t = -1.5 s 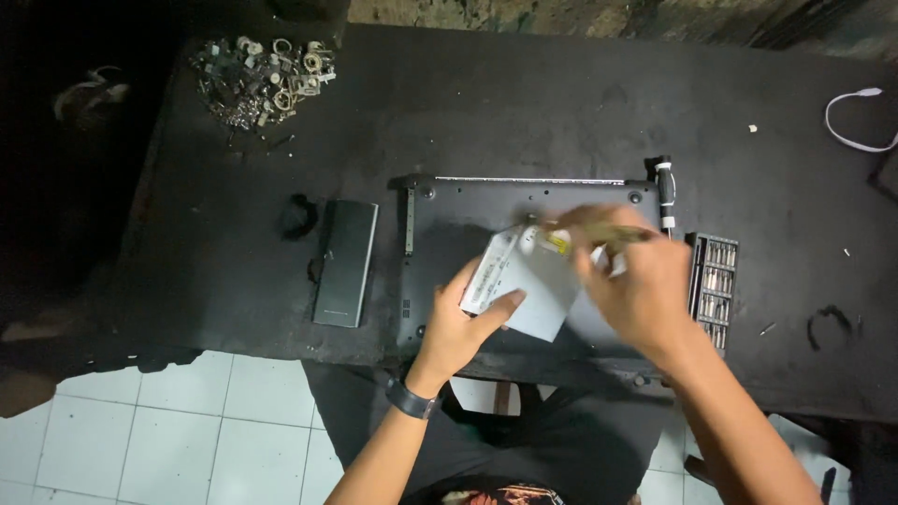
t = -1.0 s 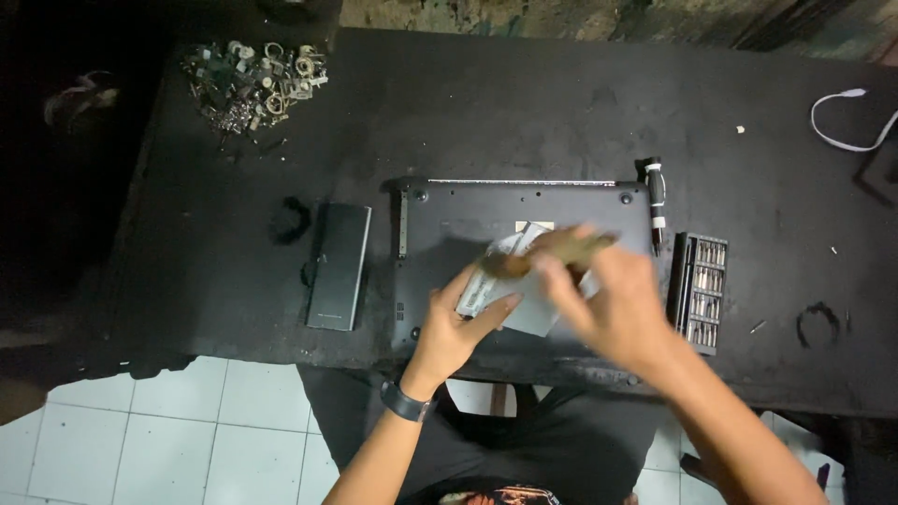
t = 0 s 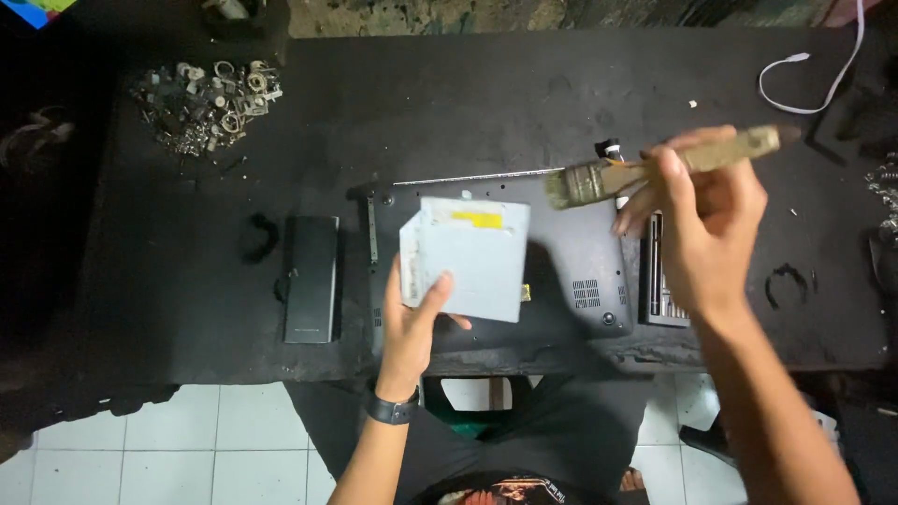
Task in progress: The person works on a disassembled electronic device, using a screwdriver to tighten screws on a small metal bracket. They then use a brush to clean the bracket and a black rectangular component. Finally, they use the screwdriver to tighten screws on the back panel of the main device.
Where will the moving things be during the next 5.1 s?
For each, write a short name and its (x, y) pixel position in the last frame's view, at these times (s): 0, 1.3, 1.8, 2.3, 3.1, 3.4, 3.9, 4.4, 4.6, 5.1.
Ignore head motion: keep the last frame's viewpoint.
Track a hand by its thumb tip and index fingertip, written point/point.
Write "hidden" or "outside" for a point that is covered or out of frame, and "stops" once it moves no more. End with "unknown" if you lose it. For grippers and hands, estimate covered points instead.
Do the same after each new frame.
silver optical drive: (467, 258) (426, 232) (420, 234) (484, 245) (465, 275) (476, 281) (468, 279) (461, 264) (425, 298) (468, 327)
wooden-handled paintbrush: (662, 164) (491, 332) (511, 318) (500, 293) (522, 349) (507, 341) (621, 194) (645, 212) (581, 311) (561, 273)
left hand: (448, 283)/(427, 240) (410, 255)/(390, 232) (418, 256)/(384, 228) (472, 286)/(453, 279) (459, 301)/(456, 266) (472, 301)/(467, 272) (463, 295)/(461, 273) (423, 279)/(410, 258) (424, 286)/(437, 236) (446, 293)/(493, 258)
right hand: (666, 155)/(665, 160) (483, 331)/(482, 323) (517, 321)/(513, 317) (489, 304)/(496, 306) (495, 344)/(500, 355) (507, 351)/(516, 345) (626, 180)/(622, 193) (636, 198)/(631, 209) (590, 305)/(575, 296) (544, 297)/(540, 289)

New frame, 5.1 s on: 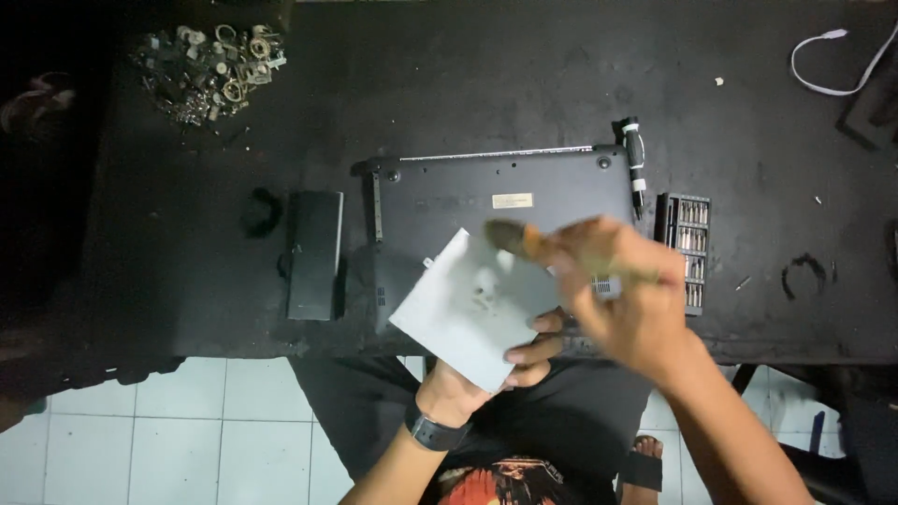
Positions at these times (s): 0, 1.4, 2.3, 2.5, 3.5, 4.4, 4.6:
silver optical drive: (474, 309) (455, 292) (438, 295) (408, 281) (421, 77) (423, 91) (423, 91)
wooden-handled paintbrush: (575, 257) (539, 379) (683, 309) (625, 400) (590, 423) stops
left hand: (453, 273)/(503, 239) (355, 282)/(434, 225) (344, 279)/(422, 226) (305, 266)/(369, 229) (404, 47)/(383, 41) (400, 127)/(387, 89) (341, 250)/(343, 227)
right hand: (555, 281)/(551, 272) (570, 365)/(556, 377) (687, 304)/(691, 312) (613, 383)/(604, 400) (554, 407)/(542, 434) stops

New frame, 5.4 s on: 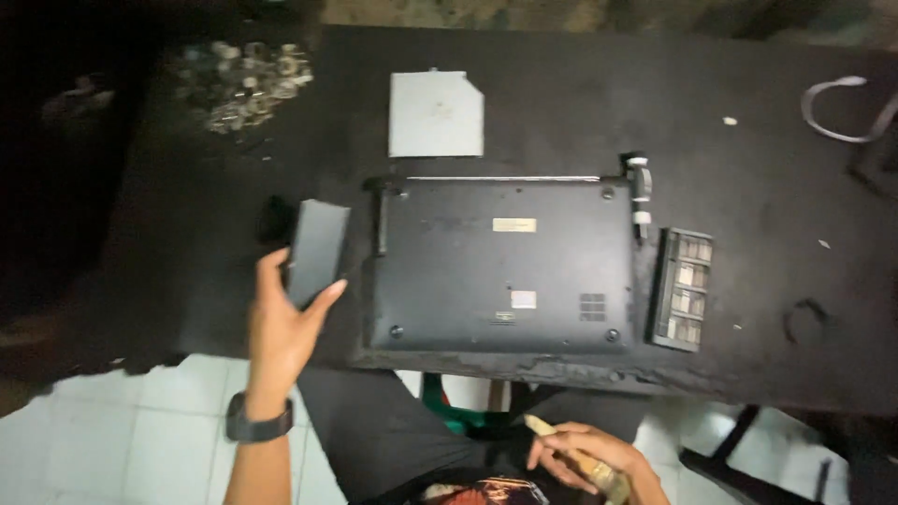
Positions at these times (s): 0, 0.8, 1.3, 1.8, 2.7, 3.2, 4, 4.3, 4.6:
wooden-handled paintbrush: (578, 457) (719, 300) (743, 292) (711, 339) (714, 337) (696, 339) (677, 344) (666, 358) (654, 352)
dark rectangular bit case sleeve: (317, 254) (462, 418) (503, 432) (552, 417) (534, 410) (529, 397) (521, 403) (518, 414) (508, 418)
screwdriver bit tray: (683, 290) (683, 290) (695, 289) (652, 312) (658, 298) (643, 300) (619, 317) (606, 333) (591, 334)
left hand: (338, 287)/(291, 255) (469, 444)/(456, 399) (507, 450)/(498, 404) (547, 447)/(535, 400) (532, 440)/(522, 388) (530, 426)/(521, 380) (517, 427)/(513, 382) (513, 437)/(511, 393) (507, 435)/(506, 393)
right hand: (542, 438)/(529, 469) (656, 301)/(722, 323) (703, 280)/(710, 285) (657, 318)/(731, 253) (665, 303)/(750, 258) (647, 307)/(727, 264) (625, 320)/(685, 267) (633, 333)/(672, 286) (626, 335)/(646, 293)

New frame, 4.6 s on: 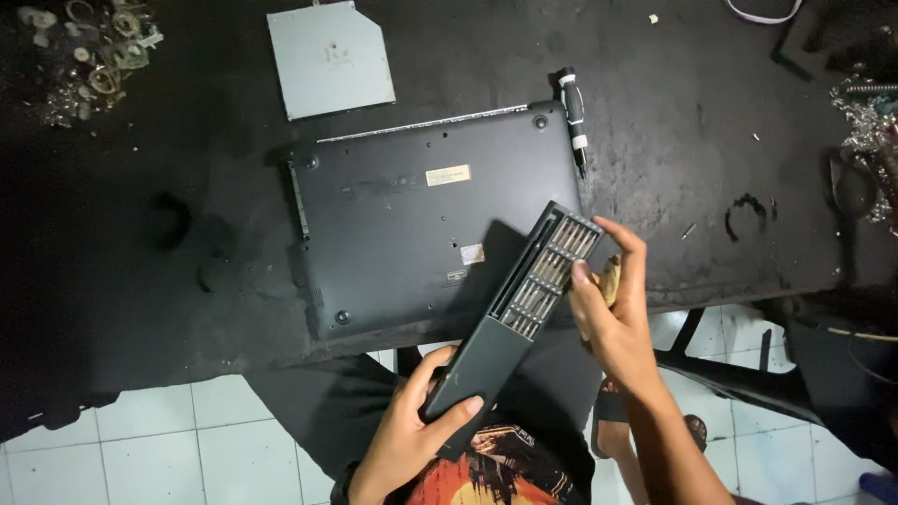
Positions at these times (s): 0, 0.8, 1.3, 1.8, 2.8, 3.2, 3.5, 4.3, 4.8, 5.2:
wooden-handled paintbrush: (609, 285) (586, 294) (588, 292) (615, 283) (735, 239) (737, 234) (631, 327) (541, 338) (569, 303) (649, 271)
dark rectangular bit case sleeve: (474, 384) (456, 392) (456, 392) (446, 405) (450, 295) (457, 289) (453, 289) (440, 285) (462, 304) (457, 361)
screwdriver bit tray: (544, 278) (527, 292) (526, 291) (545, 276) (486, 302) (496, 286) (491, 280) (476, 266) (503, 323) (561, 270)
small metal screwdriver bit: (688, 231) (688, 231) (688, 231) (688, 231) (695, 231) (706, 230) (548, 312) (495, 322) hidden hidden
left hand: (477, 399)/(470, 356) (459, 411)/(447, 373) (459, 409)/(447, 370) (444, 424)/(431, 385) (473, 317)/(444, 352) (485, 312)/(460, 350) (487, 307)/(464, 348) (477, 300)/(451, 343) (485, 343)/(492, 352) (463, 397)/(454, 326)
right hand: (578, 273)/(593, 224) (560, 284)/(570, 242) (559, 283)/(569, 241) (582, 272)/(601, 232) (719, 250)/(717, 239) (726, 256)/(707, 234) (567, 320)/(562, 309) (494, 335)/(496, 314) (530, 302)/(519, 243) (600, 257)/(605, 209)

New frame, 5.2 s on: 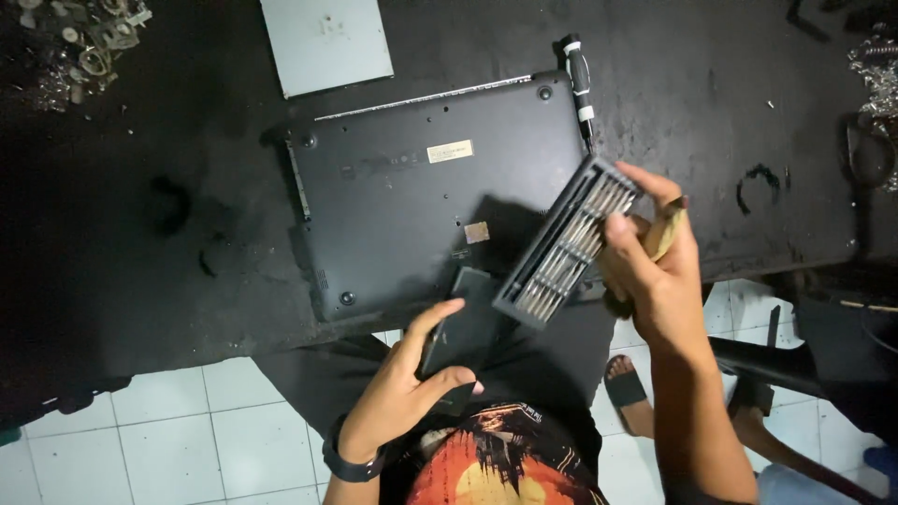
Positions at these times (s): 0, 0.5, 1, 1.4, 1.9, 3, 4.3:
wooden-handled paintbrush: (659, 238) (650, 236) (609, 252) (538, 300) (675, 171) hidden (652, 124)
dark rectangular bit case sleeve: (463, 337) (473, 350) (472, 349) (458, 350) (233, 293) (187, 218) (183, 227)
screwdriver bit tray: (568, 241) (558, 230) (526, 252) hidden hidden hidden hidden
black and white screwdriver: (579, 90) (579, 90) (579, 90) (579, 90) (579, 90) (579, 90) (610, 34)
left hand: (470, 371)/(460, 302) (471, 385)/(456, 308) (471, 369)/(457, 293) (457, 357)/(437, 289) (222, 304)/(189, 276) (195, 227)/(132, 201) (381, 182)/(315, 123)
right hand: (609, 226)/(614, 176) (603, 218)/(618, 169) (561, 244)/(562, 192) (500, 298)/(497, 286) (655, 172)/(661, 178) (580, 90)/(613, 99) (591, 56)/outside

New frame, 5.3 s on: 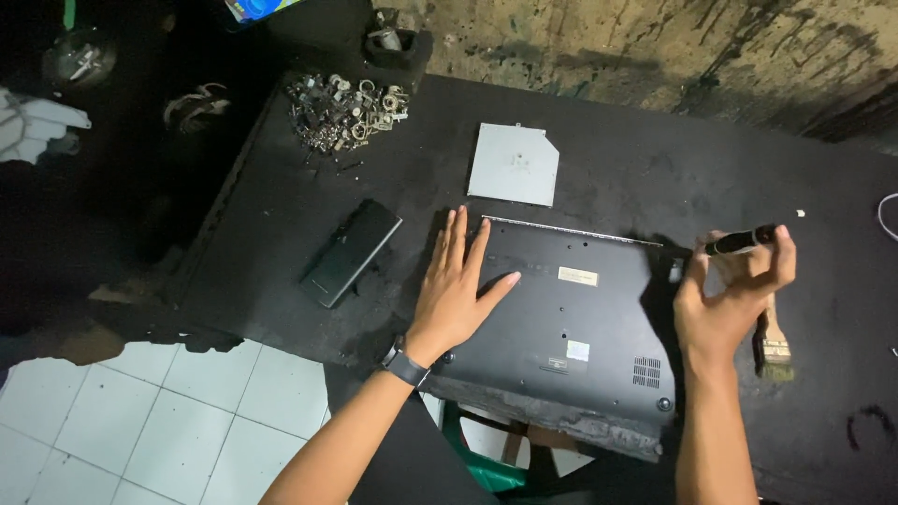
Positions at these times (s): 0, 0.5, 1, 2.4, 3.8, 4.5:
black and white screwdriver: (735, 243) (751, 245) (762, 242) (607, 210) (542, 175) (493, 204)
left hand: (514, 278)/(486, 218) (517, 278)/(491, 219) (521, 278)/(492, 222) (512, 275)/(513, 237) (515, 276)/(516, 239) (510, 278)/(505, 249)
right hand: (699, 250)/(778, 233) (710, 250)/(800, 239) (713, 249)/(823, 237) (586, 226)/(636, 182) (528, 200)/(572, 144) (492, 227)/(494, 178)

